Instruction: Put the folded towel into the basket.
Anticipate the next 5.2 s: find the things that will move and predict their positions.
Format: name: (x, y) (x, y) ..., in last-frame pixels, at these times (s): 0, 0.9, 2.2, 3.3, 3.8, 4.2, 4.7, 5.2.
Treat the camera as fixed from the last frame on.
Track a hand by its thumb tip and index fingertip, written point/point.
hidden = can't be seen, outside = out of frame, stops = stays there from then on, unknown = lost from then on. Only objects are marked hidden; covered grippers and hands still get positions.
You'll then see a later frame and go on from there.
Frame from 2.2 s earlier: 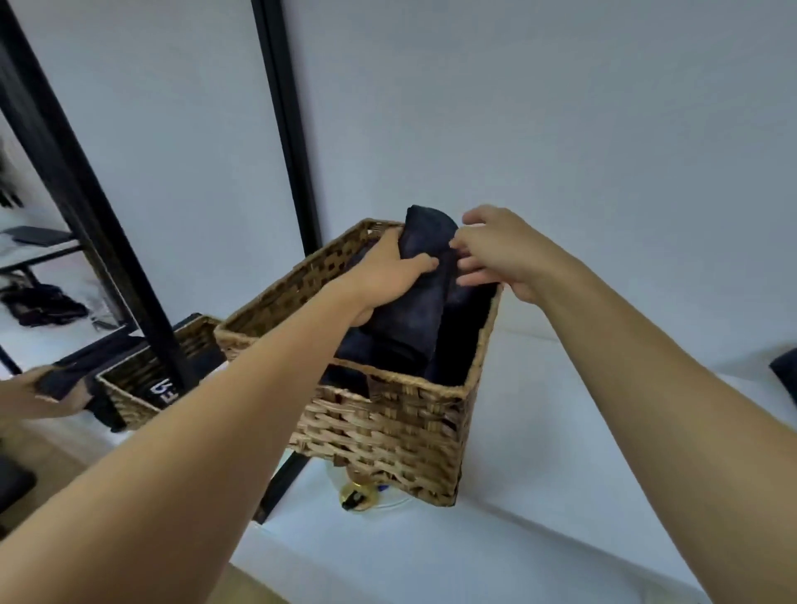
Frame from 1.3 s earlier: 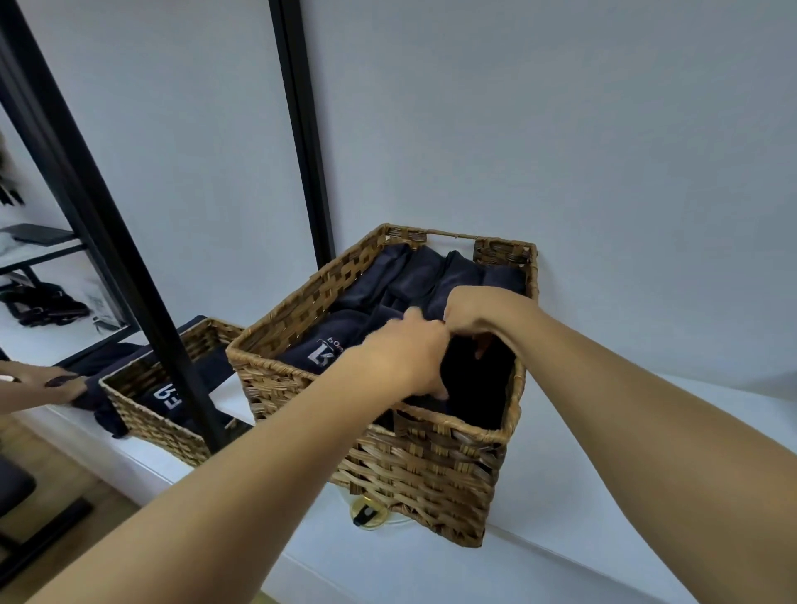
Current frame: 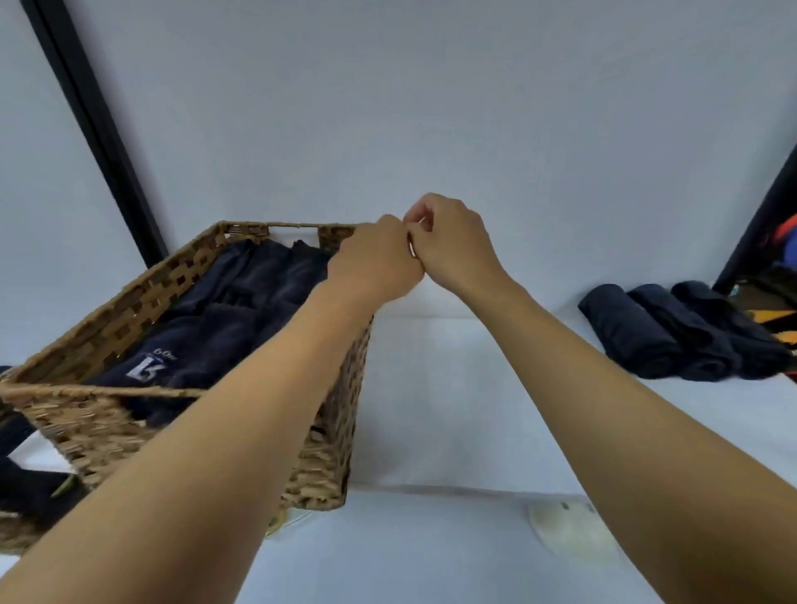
rolled navy towel: (626, 330) (646, 319) (315, 326) (317, 349) (323, 353) stops
left hand: (403, 254)/(400, 260) (619, 348)/(624, 348) (336, 294)/(336, 298) (317, 382)/(318, 407) (337, 376)/(309, 404) (330, 379)/(287, 409) (328, 393)/(299, 383) (311, 398)/(294, 407)
right hand: (414, 222)/(403, 222) (624, 326)/(639, 296) (290, 258)/(311, 263) (314, 322)/(324, 311) (326, 333)/(331, 325) (318, 332)/(333, 321) (299, 363)/(294, 353) (295, 367)/(292, 342)

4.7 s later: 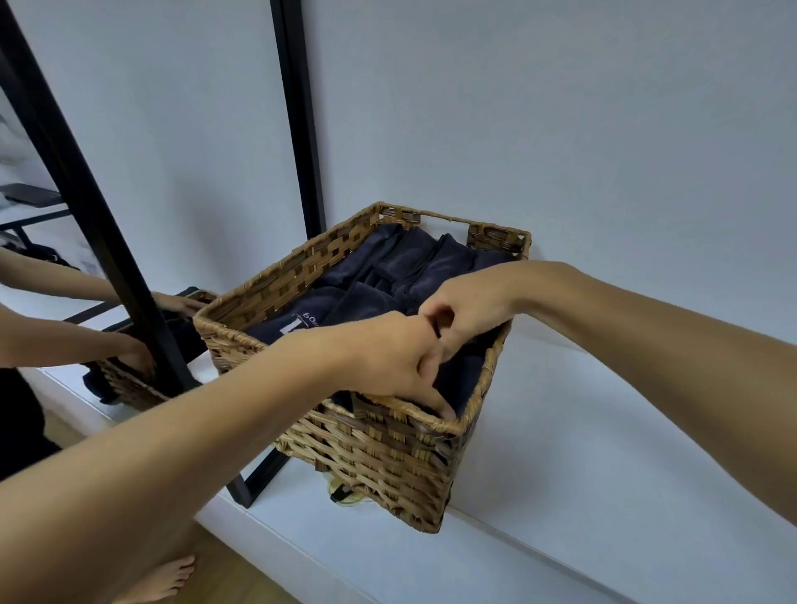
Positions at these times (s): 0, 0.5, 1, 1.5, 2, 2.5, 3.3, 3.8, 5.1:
rolled navy towel: (463, 367) (457, 369) (447, 364) (447, 355) stops
rolled navy towel: outside outside outside outside outside outside (370, 234) (381, 248) hidden
left hand: (455, 411)/(424, 387) (435, 410)/(413, 412) (413, 361)/(415, 359) (764, 334)/(729, 329) outside outside (359, 221)/(373, 224) (357, 251)/(368, 238) outside
right hand: (426, 365)/(422, 352) (422, 369)/(422, 340) (424, 331)/(415, 314) outside/(769, 307) outside outside (384, 200)/(392, 191) (378, 217)/(386, 220) outside

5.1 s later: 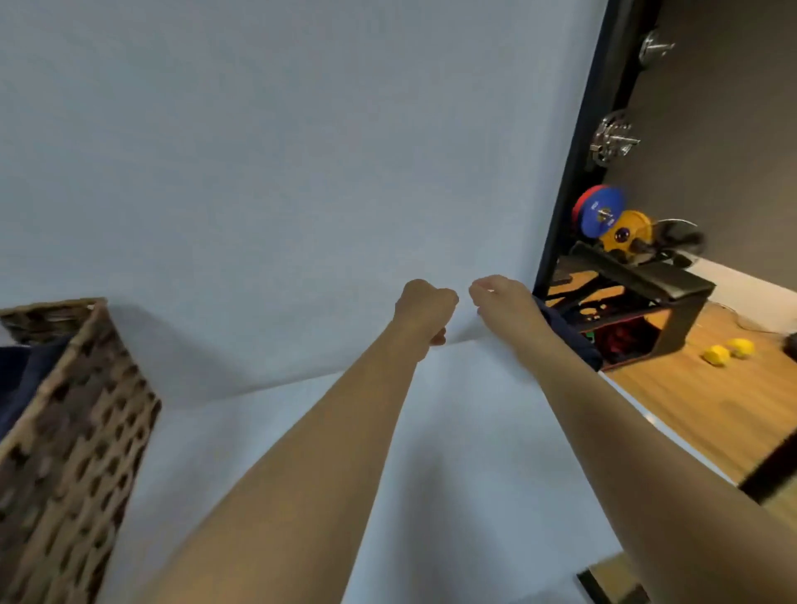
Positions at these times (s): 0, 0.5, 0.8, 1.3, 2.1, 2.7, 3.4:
rolled navy towel: (570, 336) (558, 338) (547, 342) (480, 301) outside outside outside
left hand: (451, 302)/(449, 307) (532, 280)/(520, 317) (539, 302)/(524, 322) (462, 277)/(469, 267) outside outside outside
right hand: (474, 287)/(470, 285) (568, 292)/(561, 305) (538, 302)/(536, 306) (477, 258)/(478, 270) outside outside outside

